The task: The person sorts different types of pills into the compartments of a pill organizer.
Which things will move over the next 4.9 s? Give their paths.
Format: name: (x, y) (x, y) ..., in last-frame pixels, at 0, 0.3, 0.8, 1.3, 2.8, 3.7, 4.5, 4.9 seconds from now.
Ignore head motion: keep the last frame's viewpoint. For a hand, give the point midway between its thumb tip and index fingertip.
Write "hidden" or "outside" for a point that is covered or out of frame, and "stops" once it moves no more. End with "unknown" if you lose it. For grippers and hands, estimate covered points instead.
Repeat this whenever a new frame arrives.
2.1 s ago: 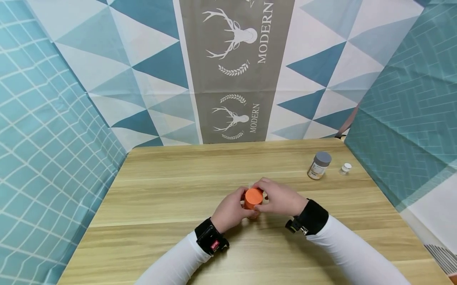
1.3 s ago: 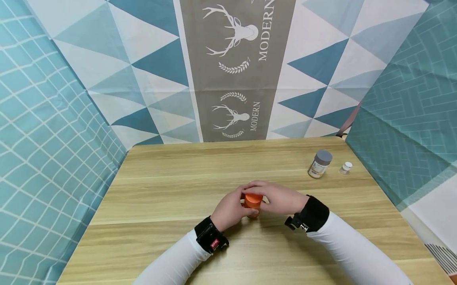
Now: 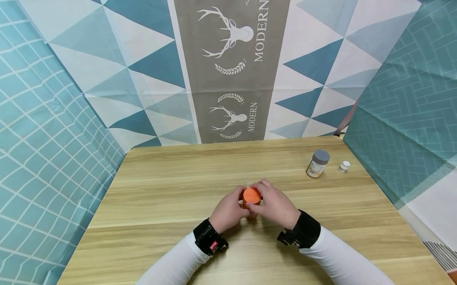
orange pill bottle with orange lid: (251, 202) (251, 202) (289, 198) (336, 181) (334, 164) stops
left hand: (250, 204) (248, 204) (239, 204) (233, 203) (241, 199) stops
right hand: (245, 199) (244, 200) (287, 192) (335, 174) (252, 187) (248, 191) (246, 198) (247, 195)

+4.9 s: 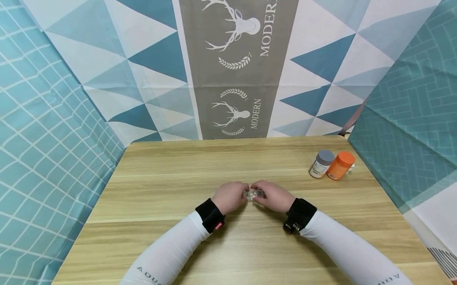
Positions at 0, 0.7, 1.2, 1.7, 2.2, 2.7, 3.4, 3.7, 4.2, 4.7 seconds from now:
small white pill bottle: (350, 170) (350, 170) (350, 170) (350, 170) (350, 170) (350, 170) (350, 170) (352, 170) (353, 185) (274, 194)
small white bottle cap: (353, 166) (353, 166) (353, 166) (353, 166) (353, 166) (353, 166) (353, 166) (354, 167) (356, 181) (276, 190)
right hand: (249, 195) (254, 198) (255, 188) (257, 189) (258, 188) (273, 194) (354, 169) (349, 167) (350, 185) (270, 193)

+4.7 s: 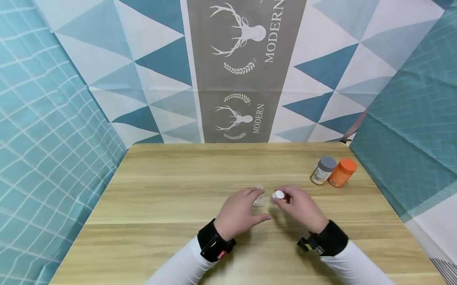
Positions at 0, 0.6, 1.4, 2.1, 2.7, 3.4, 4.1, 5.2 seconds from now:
small white pill bottle: (277, 199) (257, 194) (258, 195) (257, 195) (259, 194) (258, 194) (258, 192) (265, 194)
small white bottle cap: (279, 195) (258, 190) (259, 191) (262, 189) (285, 182) hidden hidden hidden
left hand: (263, 204) (253, 198) (253, 199) (254, 200) (255, 198) (255, 198) (254, 195) (250, 199)
right hand: (272, 198) (249, 193) (250, 191) (255, 190) (276, 184) (270, 201) (257, 192) (259, 195)

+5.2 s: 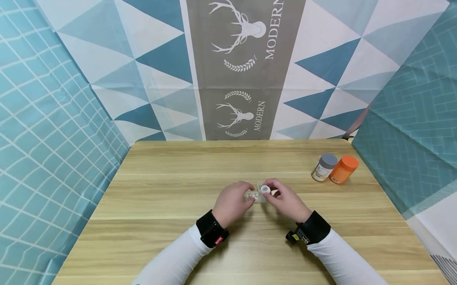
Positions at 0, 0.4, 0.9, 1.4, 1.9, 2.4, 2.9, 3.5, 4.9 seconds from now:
left hand: (251, 195) (254, 200) (250, 199) (250, 199) (250, 200) (251, 199) (252, 201) (261, 195) (259, 194)
right hand: (260, 191) (264, 194) (261, 195) (259, 196) (258, 196) (258, 195) (265, 192) (260, 193) (270, 194)

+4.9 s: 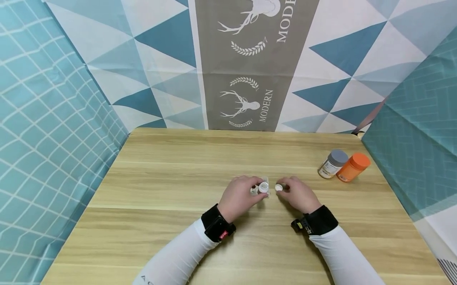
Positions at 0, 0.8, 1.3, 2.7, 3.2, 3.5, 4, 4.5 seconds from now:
small white pill bottle: (264, 188) (265, 192) (264, 192) (266, 196) stops
small white bottle cap: (278, 188) (275, 182) (266, 187) (267, 193) stops
left hand: (264, 189) (264, 197) (264, 196) (265, 198) stops
right hand: (274, 190) (269, 182) (263, 193) (264, 195) stops

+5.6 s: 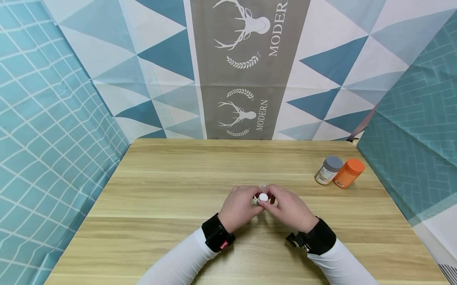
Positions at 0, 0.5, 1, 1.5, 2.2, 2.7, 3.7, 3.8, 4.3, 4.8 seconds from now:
small white pill bottle: (263, 200) (275, 201) (340, 199) (360, 186) (359, 182) stops
small white bottle cap: (264, 196) (277, 196) (342, 193) (363, 182) (362, 178) stops
left hand: (261, 203) (255, 201) (231, 196) (230, 197) (237, 203) (251, 201) stops
right hand: (258, 202) (271, 201) (337, 198) (362, 185) (368, 188) (301, 202) (260, 192) (260, 195) (258, 201) (258, 200)

